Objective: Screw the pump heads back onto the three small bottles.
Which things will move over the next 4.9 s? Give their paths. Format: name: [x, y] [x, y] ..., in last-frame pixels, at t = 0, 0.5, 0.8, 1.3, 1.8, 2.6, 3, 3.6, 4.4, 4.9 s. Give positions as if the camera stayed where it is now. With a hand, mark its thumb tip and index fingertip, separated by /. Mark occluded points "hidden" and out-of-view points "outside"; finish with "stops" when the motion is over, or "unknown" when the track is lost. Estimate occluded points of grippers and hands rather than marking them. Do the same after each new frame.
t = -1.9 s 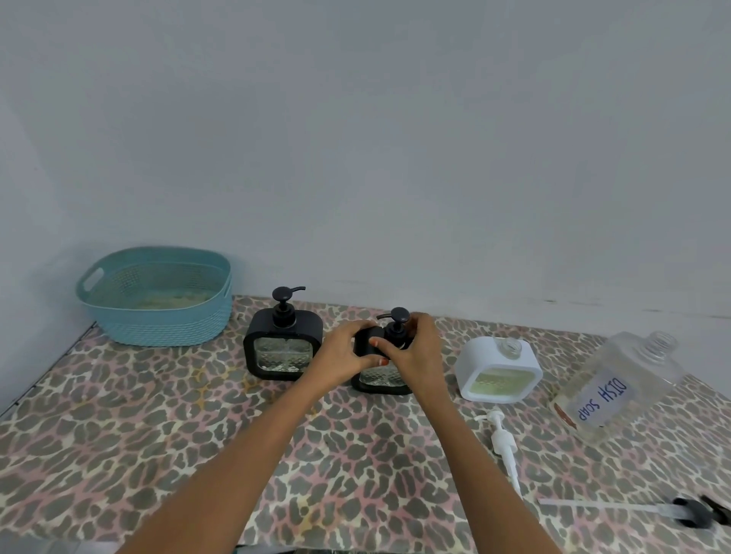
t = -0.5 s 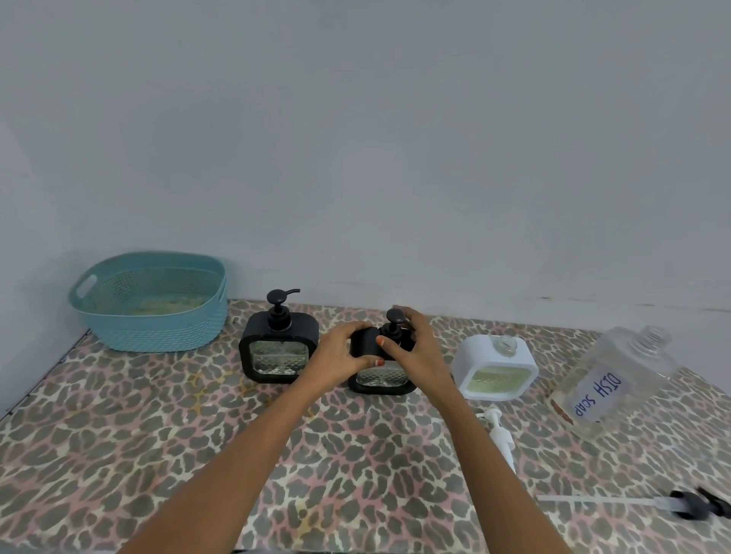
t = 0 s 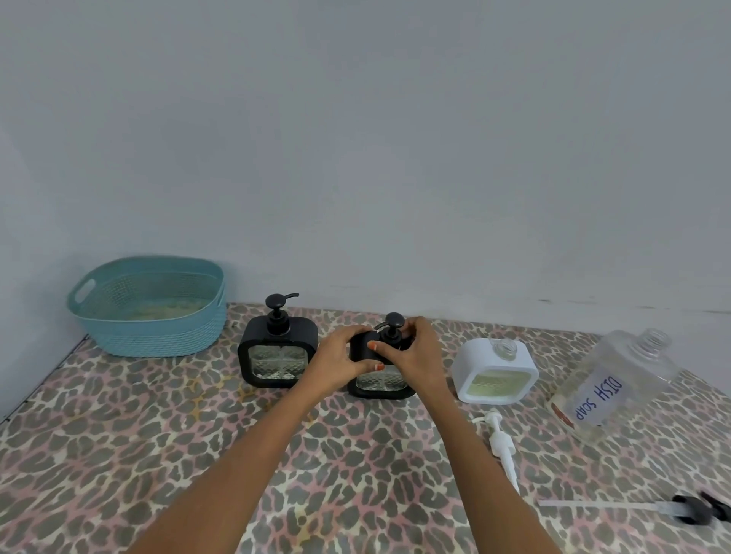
white pump head with tube: [500, 442] [500, 442] [500, 442] [500, 442] [500, 442] [500, 442] [502, 442] [504, 443] [537, 394] [567, 284]
left hand: [384, 361]/[369, 324] [383, 361]/[370, 325] [383, 361]/[370, 325] [382, 362]/[370, 325] [383, 361]/[371, 326] [382, 362]/[377, 337] [442, 380]/[437, 352] [490, 367]/[473, 333] stops
right hand: [372, 342]/[397, 328] [376, 341]/[396, 331] [381, 346]/[383, 328] [373, 338]/[396, 331] [370, 335]/[394, 332] [416, 349]/[416, 340] [467, 375]/[465, 370] [486, 425]/[504, 418] [518, 388]/[527, 381] [546, 279]/[564, 271]

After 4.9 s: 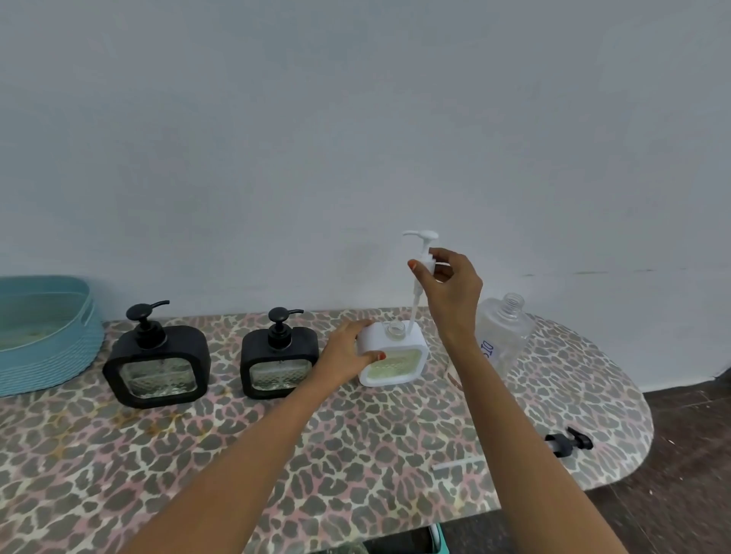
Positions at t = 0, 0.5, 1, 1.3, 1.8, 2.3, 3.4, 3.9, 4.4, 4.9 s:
white pump head with tube: [425, 260] [405, 290] [398, 316] stops
right hand: [414, 258]/[432, 249] [396, 293]/[408, 280] [393, 326]/[401, 312] [386, 328]/[401, 313] [393, 332]/[395, 311] [382, 332]/[399, 307] [378, 328]/[398, 310] [383, 329]/[402, 315] [395, 334]/[398, 313] [386, 334]/[396, 309]

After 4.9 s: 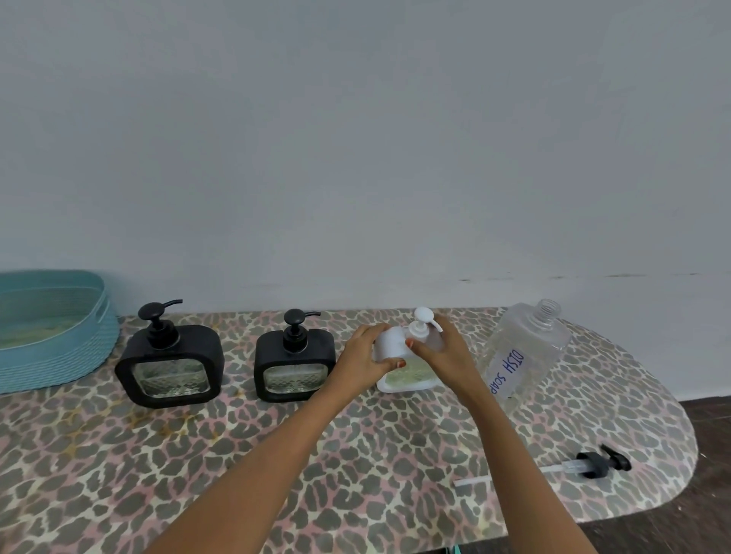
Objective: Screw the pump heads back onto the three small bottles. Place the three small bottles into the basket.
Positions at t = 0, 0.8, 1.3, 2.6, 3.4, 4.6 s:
black square soap dispenser: [170, 366] [170, 366] [170, 366] [170, 366] [169, 367] [104, 368]
left hand: [404, 358]/[387, 322] [404, 359]/[388, 321] [404, 358]/[387, 322] [250, 393]/[235, 337] [139, 363]/[124, 319] [94, 367]/[87, 323]
right hand: [407, 339]/[418, 312] [411, 336]/[416, 320] [405, 333]/[416, 327] [290, 367]/[309, 336] [162, 356]/[196, 315] [118, 369]/[140, 319]

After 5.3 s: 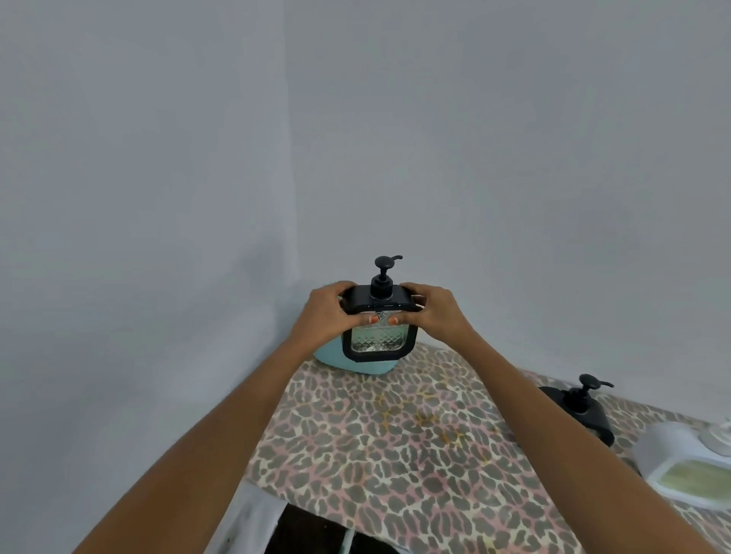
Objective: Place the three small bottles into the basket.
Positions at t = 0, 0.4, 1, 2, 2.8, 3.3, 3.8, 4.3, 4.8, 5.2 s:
black square soap dispenser: [379, 323] [356, 296] [340, 313] [337, 318] [327, 313] stops
black square soap dispenser: [580, 416] [580, 416] [580, 416] [580, 416] [580, 416] [569, 430] [561, 424] [545, 412] [461, 342] [401, 298]
small black pump head: [584, 391] [584, 391] [584, 391] [584, 391] [584, 391] [584, 391] [575, 390] [557, 375] [472, 297] [407, 255]
left hand: [376, 317]/[364, 289] [350, 288]/[339, 269] [341, 312]/[323, 304] [336, 313]/[321, 300] [455, 373]/[439, 348] [547, 416]/[525, 380] [560, 421]/[548, 384] [547, 409]/[531, 372] [460, 337]/[448, 306] [399, 291]/[387, 270]
right hand: [389, 323]/[393, 292] [368, 295]/[365, 269] [358, 308]/[344, 291] [361, 315]/[351, 291] [468, 381]/[467, 356] [589, 428]/[590, 403] [575, 433]/[590, 398] [565, 422]/[571, 384] [477, 346]/[481, 305] [418, 298]/[413, 265]

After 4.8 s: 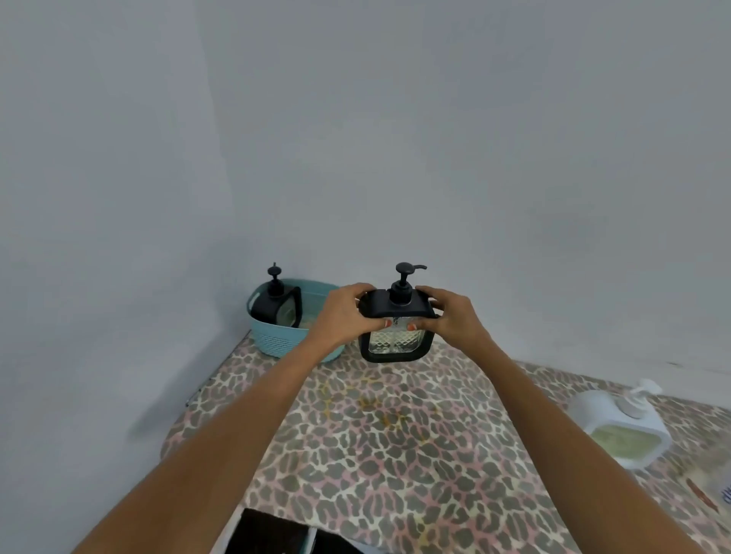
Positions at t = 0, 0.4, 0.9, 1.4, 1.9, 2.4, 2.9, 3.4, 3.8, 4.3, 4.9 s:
black square soap dispenser: [396, 326] [343, 288] [324, 308] [313, 318] [310, 316] [306, 309] [298, 308] stops
small black pump head: [403, 280] [341, 241] [316, 271] [307, 292] [304, 289] [300, 285] stops
white square soap bottle: [620, 430] [620, 430] [620, 430] [620, 430] [620, 430] [620, 430] [620, 430] [620, 430] [600, 426] [592, 428] [551, 400]
white pump head with tube: [638, 397] [638, 397] [638, 397] [638, 397] [638, 397] [638, 397] [638, 397] [638, 397] [638, 397] [625, 395] [581, 364]
left hand: [389, 320]/[379, 290] [330, 277]/[320, 256] [315, 297]/[294, 284] [309, 312]/[282, 303] [307, 314]/[281, 298] [308, 314]/[293, 298] [389, 339]/[372, 317] [520, 382]/[498, 351] [597, 419]/[568, 378] [601, 429]/[582, 388] [552, 399]/[541, 363]
right hand: [409, 329]/[415, 288] [354, 284]/[349, 250] [334, 302]/[319, 275] [321, 305]/[304, 291] [318, 299]/[304, 289] [327, 309]/[329, 291] [405, 339]/[406, 319] [544, 397]/[548, 379] [639, 434]/[650, 413] [612, 440]/[634, 398] [573, 415]/[582, 368]

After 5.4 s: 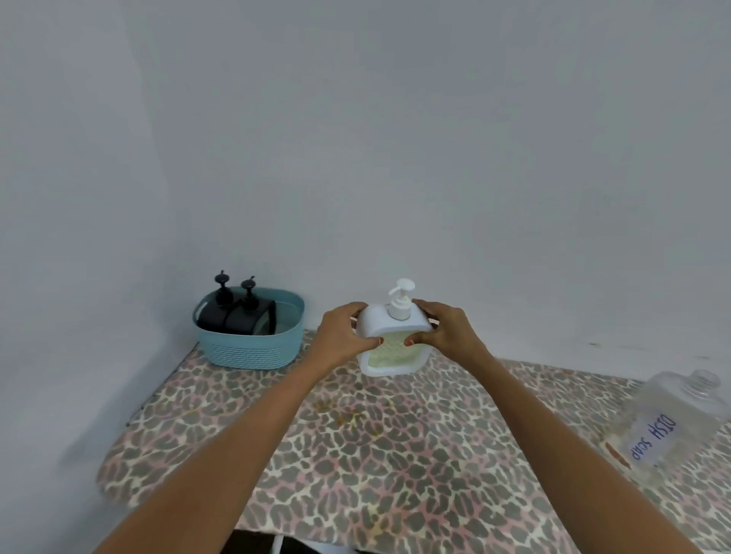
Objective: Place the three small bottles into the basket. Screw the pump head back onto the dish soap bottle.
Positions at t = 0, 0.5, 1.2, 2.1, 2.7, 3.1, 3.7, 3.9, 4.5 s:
white square soap bottle: [393, 339] [310, 302] [290, 304] [289, 328] [285, 316] [275, 316] stops
white pump head with tube: [401, 298] [309, 259] [281, 267] [283, 303] [277, 295] [277, 297] [277, 297] [277, 297] hidden
left hand: [381, 339]/[371, 306] [292, 296]/[277, 270] [284, 299]/[257, 285] [282, 321]/[260, 309] [288, 321]/[283, 311] [356, 332]/[351, 318] [532, 386]/[523, 367] [589, 401]/[575, 376] [652, 426]/[637, 391]
right hand: [403, 345]/[410, 303] [318, 300]/[316, 266] [301, 281]/[279, 264] [295, 305]/[284, 302] [304, 314]/[300, 303] [366, 334]/[368, 320] [565, 405]/[574, 393] [645, 439]/[660, 429] [640, 435]/[672, 426]

